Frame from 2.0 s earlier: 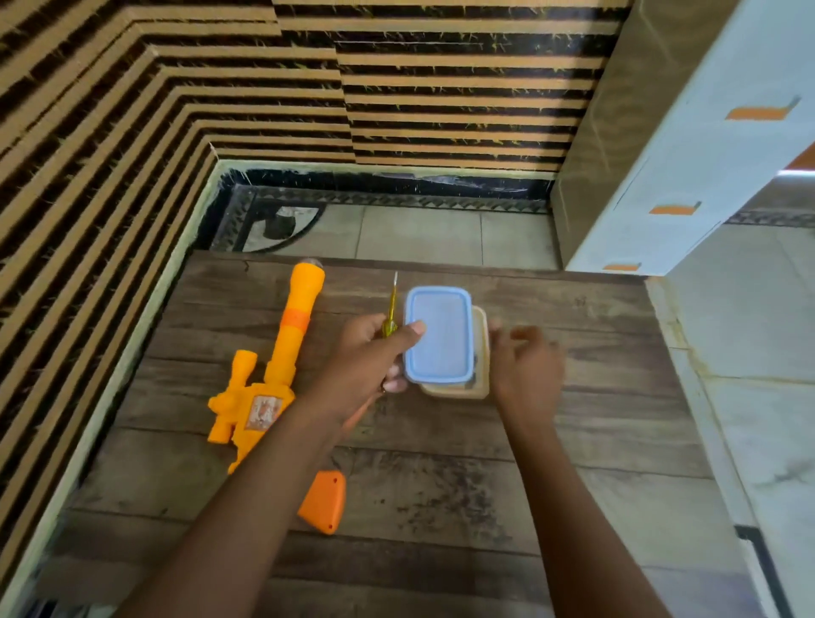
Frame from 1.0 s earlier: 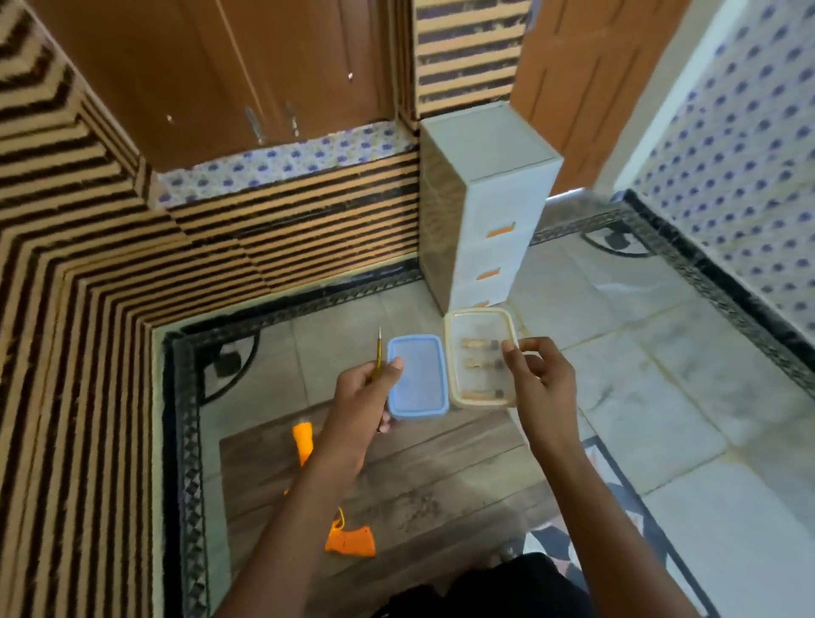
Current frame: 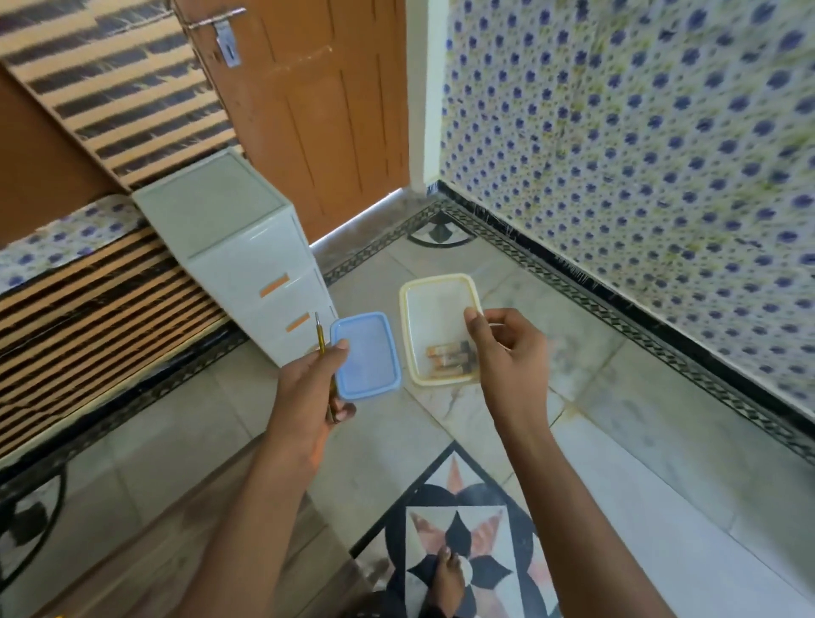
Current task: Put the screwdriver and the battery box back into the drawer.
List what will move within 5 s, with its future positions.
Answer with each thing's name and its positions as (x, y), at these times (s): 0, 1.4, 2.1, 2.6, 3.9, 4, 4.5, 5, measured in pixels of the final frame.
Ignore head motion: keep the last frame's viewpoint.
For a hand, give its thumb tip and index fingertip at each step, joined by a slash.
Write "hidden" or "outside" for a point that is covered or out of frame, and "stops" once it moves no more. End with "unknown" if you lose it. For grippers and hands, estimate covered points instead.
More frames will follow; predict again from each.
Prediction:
yellow screwdriver: (322, 347) (197, 185) (182, 215) (182, 218) (186, 231) stops
small blue plastic box: (364, 356) (223, 180) (203, 210) stops
cream plastic box with batteries: (441, 330) (257, 145) (228, 186) stops
white ribbed drawer flap with orange handle: (256, 262) (256, 262) (256, 262) (256, 262) (256, 262) (256, 262) (268, 265) (273, 280)
left hand: (345, 346)/(352, 358) (208, 173)/(213, 185) (192, 208)/(192, 214) (187, 210)/(190, 218) (201, 239)/(194, 252) (207, 243)/(195, 252) (208, 250)/(191, 248) (206, 251)/(191, 247)
right hand: (476, 309)/(469, 326) (264, 128)/(270, 142) (234, 172)/(240, 178) (238, 177)/(243, 187) (264, 212)/(264, 212) (271, 233)/(270, 233) (281, 292)/(273, 282) (311, 306)/(297, 303)

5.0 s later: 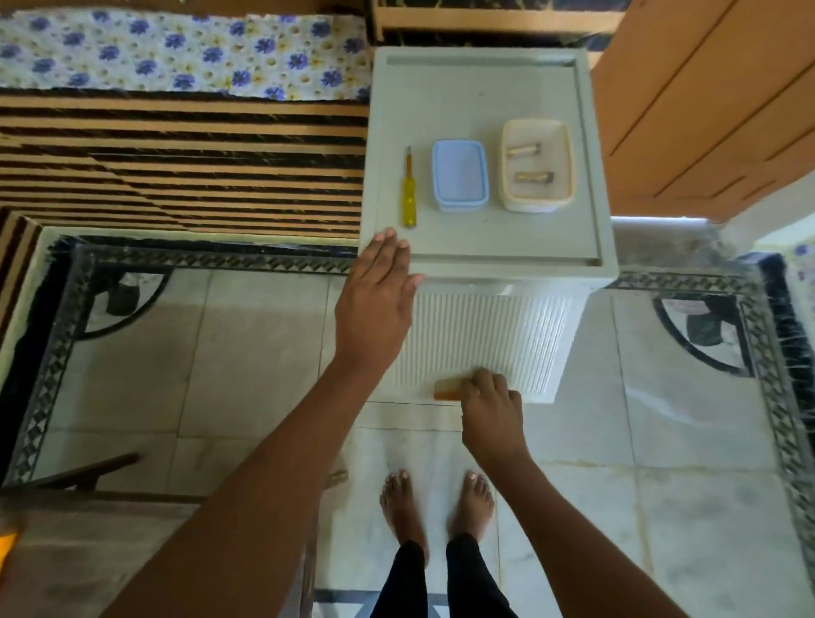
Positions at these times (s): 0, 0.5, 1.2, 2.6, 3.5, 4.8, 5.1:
yellow screwdriver: (409, 190) (409, 190) (409, 190) (409, 190) (409, 190) (417, 253) (411, 389)
small blue plastic box: (460, 175) (460, 175) (460, 175) (467, 373) (457, 303) hidden hidden
cream plastic box with batteries: (536, 164) (536, 164) (536, 164) (536, 382) (504, 306) hidden hidden
white ribbed drawer flap with orange handle: (469, 342) (483, 325) (481, 294) (474, 297) stops
left hand: (412, 270)/(395, 241) (413, 270)/(398, 245) (415, 235)/(410, 212) (449, 380)/(442, 372) (443, 302)/(445, 312) (420, 281)/(414, 279) (412, 409)/(412, 407)
right hand: (490, 439)/(474, 412) (516, 399)/(495, 378) (527, 261)/(551, 256) (573, 402)/(559, 412) (522, 312)/(534, 324) (512, 267)/(505, 251) (499, 280)/(506, 252)

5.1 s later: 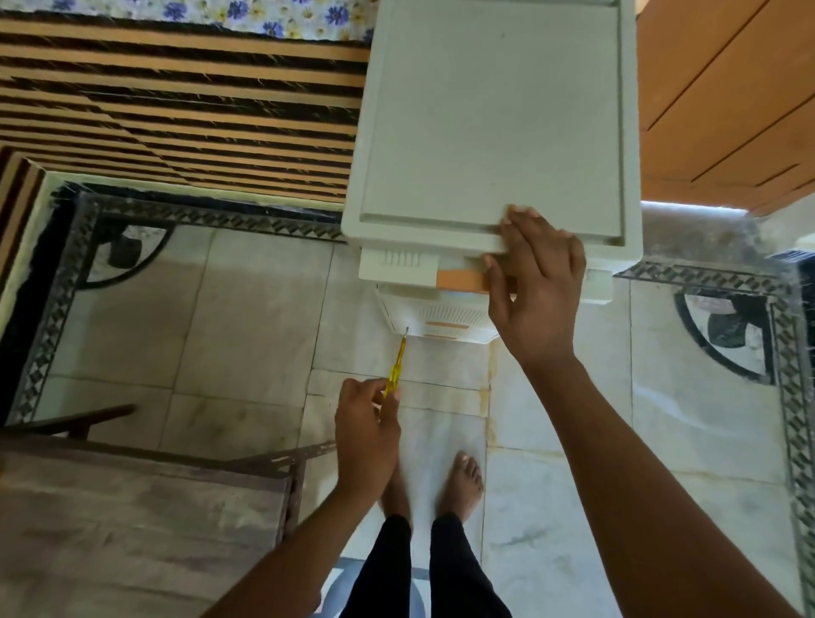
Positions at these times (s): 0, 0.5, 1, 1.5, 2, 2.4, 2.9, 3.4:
white ribbed drawer flap with orange handle: (469, 273) (469, 273) (471, 275) (477, 285) (473, 332) (468, 282) stops
left hand: (394, 389)/(395, 388) (420, 264)/(417, 264) (405, 292)/(403, 284) (414, 249)/(394, 196) (424, 281)/(391, 196) (404, 260)/(390, 197) (398, 257)/(385, 201) (396, 254)/(379, 203)
right hand: (500, 254)/(510, 223) (497, 255)/(510, 222) (509, 278)/(507, 259) (503, 324)/(490, 318) (452, 413)/(461, 395) (457, 334)/(458, 309) (489, 297)/(527, 322) (495, 306)/(511, 304)

